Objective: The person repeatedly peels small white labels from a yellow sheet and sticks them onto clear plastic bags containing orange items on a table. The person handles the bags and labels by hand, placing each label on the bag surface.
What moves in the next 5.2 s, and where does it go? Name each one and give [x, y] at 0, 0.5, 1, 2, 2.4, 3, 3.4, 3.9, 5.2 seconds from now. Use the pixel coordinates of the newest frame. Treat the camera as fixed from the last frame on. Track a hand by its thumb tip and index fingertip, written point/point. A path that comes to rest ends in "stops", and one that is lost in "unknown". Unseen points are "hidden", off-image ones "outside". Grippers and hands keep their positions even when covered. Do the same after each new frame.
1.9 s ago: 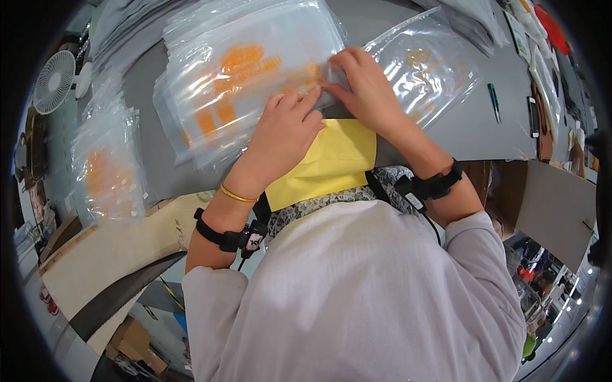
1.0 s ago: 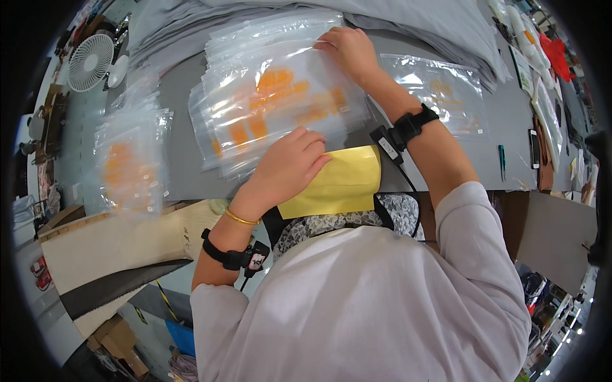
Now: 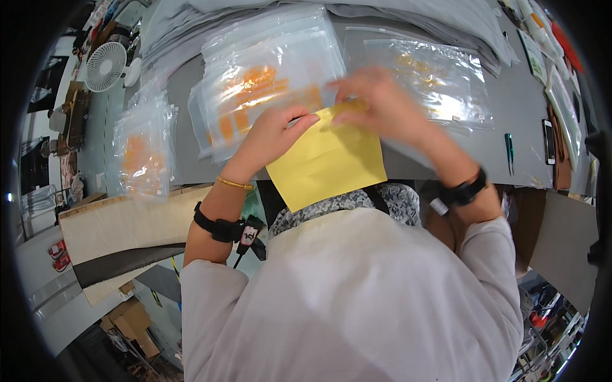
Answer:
yellow label backing sheet: [327, 158] [320, 177] [329, 173] [328, 174] [320, 174] [326, 163] [321, 180] [314, 163] [319, 169]
clear bag with orange print: [268, 91] [268, 91] [268, 91] [274, 99] [253, 101] [410, 75] stops
small white label: [400, 108] [455, 118] [455, 118] hidden hidden hidden hidden hidden hidden
small white label: hidden [308, 134] [335, 93] [328, 113] [312, 100] hidden hidden hidden hidden
small white label: hidden hidden hidden hidden hidden [305, 127] [309, 132] [321, 100] hidden
left hand: [312, 126]/[306, 127] [314, 144]/[323, 134] [314, 145]/[313, 142] [319, 147]/[322, 140] [296, 157]/[298, 151] [310, 135]/[311, 135] [312, 139]/[320, 137] [291, 134]/[288, 132] [305, 138]/[306, 130]
right hand: [343, 119]/[337, 96] [323, 140]/[316, 130] [342, 89]/[347, 89] [299, 55]/[297, 38] [269, 47]/[268, 40] [372, 76]/[369, 66] [316, 137]/[326, 134] [323, 102]/[327, 102] [285, 50]/[284, 39]

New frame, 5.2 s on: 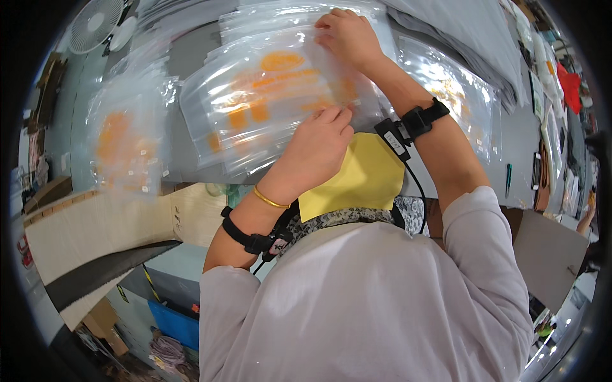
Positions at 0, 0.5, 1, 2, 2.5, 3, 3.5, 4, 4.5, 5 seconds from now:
yellow label backing sheet: [352, 178] [338, 144] [313, 120] [359, 195] [361, 176] [358, 174] [358, 175] [355, 179] [356, 183] [359, 175]
clear bag with orange print: [287, 88] [350, 38] [377, 51] [445, 96] stops
clear bag with orange print: hidden hidden hidden [296, 88] [296, 88] [282, 97] [282, 96] [280, 99] [304, 75] [423, 24]
small white label: hidden hidden hidden [348, 165] [360, 93] [353, 101] [344, 104] hidden hidden hidden
left hand: [340, 142]/[342, 133] [326, 117]/[318, 117] [303, 97]/[296, 83] [354, 174]/[348, 176] [341, 149]/[339, 144] [327, 151]/[329, 145] [337, 149]/[336, 145] [334, 154]/[332, 149] [329, 163]/[323, 161] [336, 148]/[325, 146]
right hand: [320, 38]/[322, 27] outside [373, 12]/outside [360, 169]/[360, 163] [367, 89]/[368, 87] [358, 98]/[357, 98] [351, 106]/[355, 101] [314, 44]/[317, 32] [346, 16]/[344, 11] [458, 26]/[452, 27]

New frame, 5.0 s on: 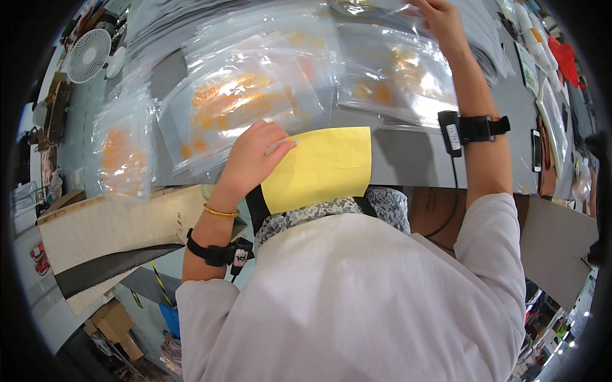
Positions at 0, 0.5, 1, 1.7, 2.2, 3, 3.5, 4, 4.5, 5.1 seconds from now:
yellow label backing sheet: [318, 168] [313, 178] [310, 188] [329, 195] [331, 196] [322, 191] [326, 178] [325, 175] [313, 177] [304, 174]
clear bag with orange print: [378, 10] [392, 76] [392, 76] [392, 76] [392, 76] [392, 76] hidden hidden hidden hidden
clear bag with orange print: [244, 103] [244, 103] [244, 103] [244, 103] [244, 103] [232, 134] [408, 77] stops
small white label: hidden [304, 145] [310, 137] [318, 128] [316, 135] [300, 149] hidden hidden hidden hidden
small white label: hidden hidden hidden hidden hidden hidden hidden [301, 141] [291, 143] [285, 138]
left hand: [292, 144]/[283, 144] [299, 142]/[306, 145] [302, 157]/[312, 159] [304, 173]/[302, 167] [301, 174]/[300, 166] [296, 193]/[288, 188] [300, 163]/[294, 163] [293, 142]/[306, 136] [283, 142]/[296, 135] [274, 137]/[289, 132]
right hand: [414, 2]/[410, 6] [315, 149]/[317, 136] [314, 161]/[318, 161] [321, 125]/[327, 124] [323, 134]/[328, 135] [263, 81]/[267, 75] [419, 39]/[421, 17] [314, 144]/[311, 132] [299, 149]/[298, 141] [293, 139]/[295, 132]

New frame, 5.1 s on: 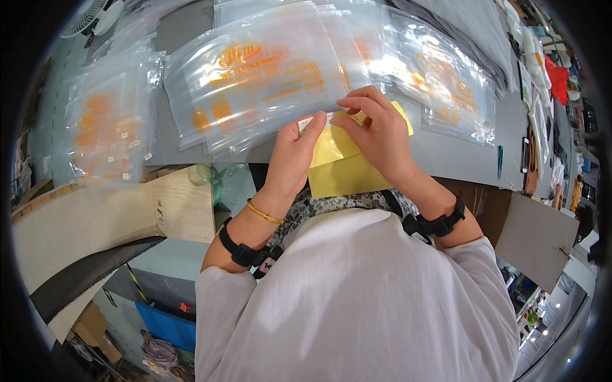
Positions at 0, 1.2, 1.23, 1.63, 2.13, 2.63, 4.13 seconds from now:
yellow label backing sheet: [349, 158] [349, 154] [348, 153] [346, 158] [350, 157] [366, 150] [362, 165]
clear bag with orange print: [258, 76] [258, 76] [258, 76] [265, 80] [312, 49] [436, 78] [436, 78]
small white label: [330, 117] [318, 86] [318, 85] [327, 90] hidden hidden hidden
small white label: hidden hidden hidden hidden hidden [341, 113] [342, 96]
left hand: [322, 114]/[334, 112] [325, 127]/[319, 120] [325, 127]/[320, 120] [329, 132]/[323, 124] [318, 126]/[315, 122] [332, 104]/[337, 110] [337, 135]/[332, 128]
right hand: [339, 119]/[341, 112] [327, 79]/[330, 79] [327, 80]/[331, 79] [318, 47]/[338, 45] [419, 30]/[414, 29] [381, 115]/[385, 106] [348, 95]/[353, 95]

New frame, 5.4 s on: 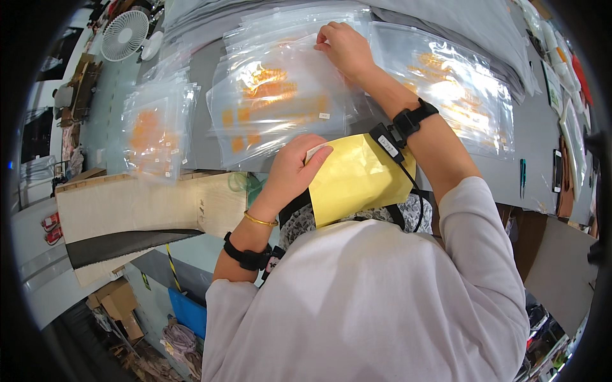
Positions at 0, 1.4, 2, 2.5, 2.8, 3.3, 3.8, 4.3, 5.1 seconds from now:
yellow label backing sheet: [359, 179] [326, 171] [338, 161] [348, 155] [349, 156] [339, 166] [355, 184] [376, 171] [340, 177]
clear bag with orange print: [279, 95] [436, 85] [436, 85] [436, 85] [436, 85] [436, 85] [436, 85] hidden hidden
clear bag with orange print: hidden [279, 92] [279, 92] [281, 92] [273, 103] [279, 113] [280, 103] [435, 76] [445, 85]
small white label: hidden [344, 116] [355, 106] [342, 112] [339, 118] [332, 121] hidden hidden hidden
left hand: [327, 151]/[325, 150] [325, 134]/[326, 141] [334, 149]/[332, 136] [337, 149]/[339, 137] [336, 156]/[335, 144] [331, 157]/[327, 146] [324, 150]/[323, 141] [322, 120]/[337, 130] [325, 130]/[340, 132]
right hand: [315, 45]/[321, 40] [349, 117]/[353, 117] [359, 101]/[364, 101] [358, 109]/[365, 105] [382, 79]/[393, 75] [319, 45]/[318, 39] [318, 53]/[321, 44] [444, 37]/[444, 30] [341, 138]/[350, 133]

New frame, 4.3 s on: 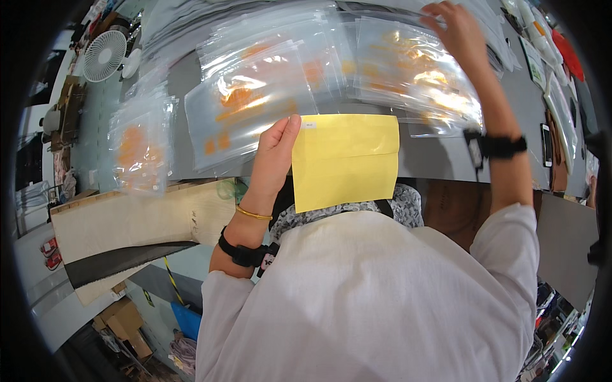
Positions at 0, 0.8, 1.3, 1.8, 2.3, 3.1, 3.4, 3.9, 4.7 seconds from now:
yellow label backing sheet: [345, 160] [310, 170] [302, 177] [300, 184] [305, 177] [301, 171] [301, 166] [301, 166] [338, 152]
clear bag with orange print: [406, 62] [418, 70] [418, 70] [418, 70] [418, 70] [418, 70] [418, 70] [418, 70] hidden
clear bag with orange print: [249, 105] [249, 105] [249, 105] [249, 105] [249, 105] [249, 105] [249, 105] [252, 116] [396, 68]
left hand: [295, 118]/[311, 126] [299, 127]/[315, 128] [301, 131]/[315, 130] [301, 134]/[313, 133] [296, 134]/[303, 135] [308, 164]/[310, 155] [309, 163]/[312, 155] [310, 158]/[309, 154] [291, 130]/[295, 133]
right hand: [410, 22]/[410, 15] [315, 133]/[324, 128] [312, 135]/[320, 131] [312, 138]/[320, 135] [321, 129]/[323, 130] [315, 115]/[320, 115] [316, 116]/[321, 114] [278, 59]/[282, 51] [394, 34]/[391, 21]

